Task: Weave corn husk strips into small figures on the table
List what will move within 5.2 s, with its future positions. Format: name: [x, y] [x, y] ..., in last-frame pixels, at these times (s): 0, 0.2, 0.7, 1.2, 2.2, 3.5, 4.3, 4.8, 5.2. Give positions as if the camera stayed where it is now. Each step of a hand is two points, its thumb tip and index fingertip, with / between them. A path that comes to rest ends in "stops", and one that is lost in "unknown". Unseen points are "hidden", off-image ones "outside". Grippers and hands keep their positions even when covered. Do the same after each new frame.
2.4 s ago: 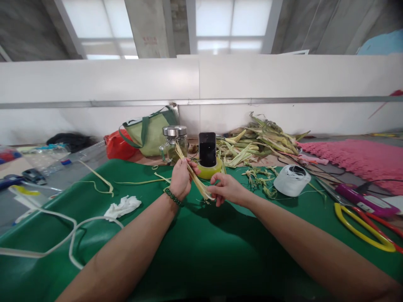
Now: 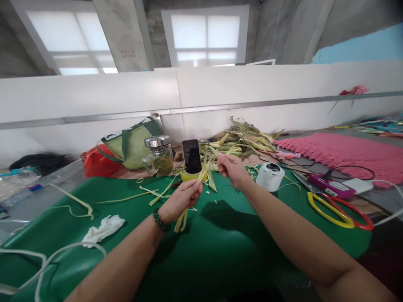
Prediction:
piece of thin white string: [288, 185] [288, 185] [266, 181] [241, 176] [208, 175] [202, 196] [212, 179] [204, 197] [206, 199]
left hand: [206, 183]/[200, 193] [209, 185]/[204, 194] [197, 173]/[191, 182] [199, 176]/[195, 183] [198, 177]/[192, 184] [200, 178]/[194, 187] [203, 181]/[199, 192] [200, 180]/[194, 189] [202, 183]/[195, 188]
right hand: [212, 160]/[215, 168] [202, 178]/[204, 179] [251, 171]/[250, 172] [245, 177]/[243, 181] [215, 171]/[214, 174] [195, 187]/[196, 184] [215, 175]/[218, 178] [201, 183]/[203, 187] [194, 180]/[197, 185]

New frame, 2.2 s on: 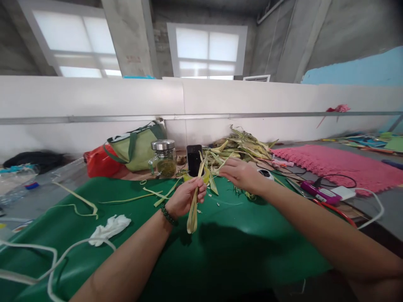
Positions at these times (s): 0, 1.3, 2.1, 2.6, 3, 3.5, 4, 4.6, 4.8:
piece of thin white string: [214, 178] [210, 196] [218, 181] [211, 197] [213, 199] [216, 197] [226, 193] [222, 179] [223, 173]
left hand: [205, 179]/[199, 185] [207, 180]/[200, 188] [209, 183]/[204, 193] [205, 182]/[200, 190] [208, 185]/[201, 190] [208, 182]/[200, 191] [211, 191]/[210, 202] [208, 194]/[199, 200] [207, 200]/[198, 206]
right hand: [220, 174]/[219, 177] [201, 189]/[201, 186] [219, 178]/[222, 181] [205, 185]/[207, 189] [200, 182]/[202, 187] [201, 187]/[200, 188] [215, 185]/[215, 190] [226, 167]/[227, 172] [233, 155]/[234, 159]

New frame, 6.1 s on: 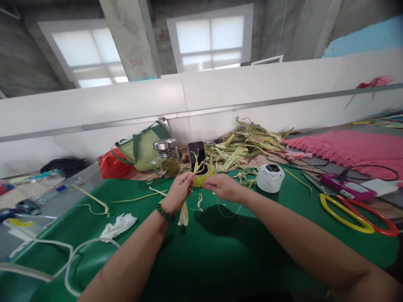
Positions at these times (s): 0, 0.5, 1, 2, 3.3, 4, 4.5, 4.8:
bundle of corn husk strips: [188, 191] [190, 194] [196, 209] [198, 212] [190, 190] [196, 198] [198, 198] [191, 190]
piece of thin white string: [217, 201] [203, 174] [221, 174] [212, 194] [200, 185] [208, 178] [209, 177] [200, 182]
left hand: [199, 178]/[194, 186] [201, 179]/[195, 186] [208, 200]/[199, 208] [211, 205]/[203, 211] [198, 187]/[199, 193] [204, 180]/[202, 193] [208, 182]/[202, 193] [198, 172]/[196, 184]
right hand: [207, 188]/[207, 194] [211, 174]/[211, 178] [234, 154]/[231, 153] [214, 182]/[208, 187] [213, 189]/[209, 194] [215, 186]/[212, 193] [215, 183]/[214, 189] [210, 187]/[206, 196]

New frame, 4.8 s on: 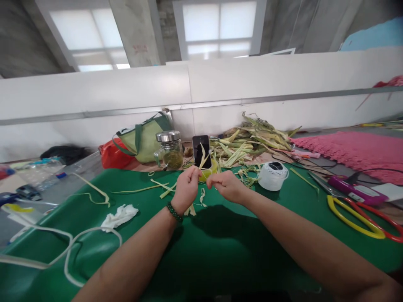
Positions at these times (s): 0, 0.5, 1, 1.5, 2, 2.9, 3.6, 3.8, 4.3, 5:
bundle of corn husk strips: [193, 185] [196, 186] [194, 194] [191, 188] [190, 186] [193, 187] [191, 192] [198, 198] stops
piece of thin white string: [203, 177] [203, 179] [203, 176] [205, 177] [203, 177] [204, 182] [202, 174] [203, 188] [204, 185] [204, 180]
left hand: [201, 167]/[199, 179] [204, 167]/[205, 172] [203, 167]/[200, 174] [201, 171]/[200, 181] [201, 173]/[199, 182] [206, 175]/[205, 185] [205, 169]/[199, 175] [212, 176]/[206, 180] [211, 171]/[205, 176] [206, 172]/[205, 173]
right hand: [213, 183]/[208, 192] [211, 182]/[206, 190] [214, 183]/[212, 191] [215, 183]/[210, 191] [214, 185]/[208, 189] [210, 183]/[204, 190] [211, 179]/[205, 188] [211, 182]/[205, 190] [206, 188]/[204, 197] [204, 183]/[205, 186]

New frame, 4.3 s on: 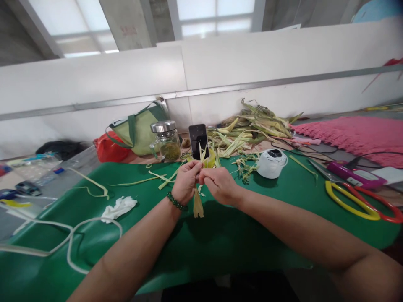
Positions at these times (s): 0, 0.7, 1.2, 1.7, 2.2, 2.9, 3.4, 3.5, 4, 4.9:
bundle of corn husk strips: [198, 188] [197, 187] [204, 199] [212, 203] [218, 193] [212, 207] [203, 215] [203, 215] [198, 212] [195, 213]
piece of thin white string: [201, 174] [201, 170] [209, 172] [211, 175] [212, 168] [208, 176] [211, 177] [212, 171] [212, 179] [220, 187]
left hand: [208, 160]/[202, 166] [203, 162]/[202, 163] [212, 175]/[209, 172] [214, 176]/[212, 175] [216, 169]/[214, 172] unknown
right hand: [204, 178]/[201, 186] [201, 173]/[203, 176] [208, 169]/[215, 172] [208, 170]/[215, 172] [210, 166]/[215, 169] [205, 172]/[212, 181] [204, 169]/[208, 175] [212, 155]/[215, 160] [210, 188]/[210, 183] [208, 180]/[213, 184]

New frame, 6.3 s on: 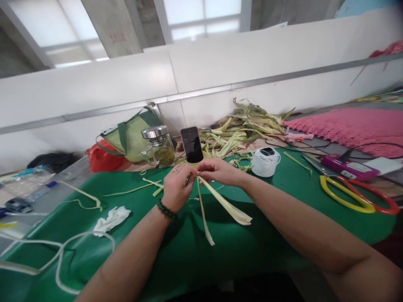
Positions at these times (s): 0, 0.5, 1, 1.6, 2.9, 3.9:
bundle of corn husk strips: [213, 194] [199, 205] [192, 206] [190, 205] [195, 195] [201, 208]
piece of thin white string: [214, 190] [211, 186] [210, 187] [208, 183] [204, 172] [200, 175]
left hand: [195, 171]/[197, 176] [194, 171]/[197, 175] [194, 171]/[197, 176] [194, 171]/[196, 176] [198, 172]/[196, 183] [200, 171]/[190, 184]
right hand: [198, 175]/[199, 175] [198, 175]/[196, 171] [198, 175]/[200, 173] [197, 175]/[201, 175] [210, 170]/[212, 173] [201, 173]/[207, 172]

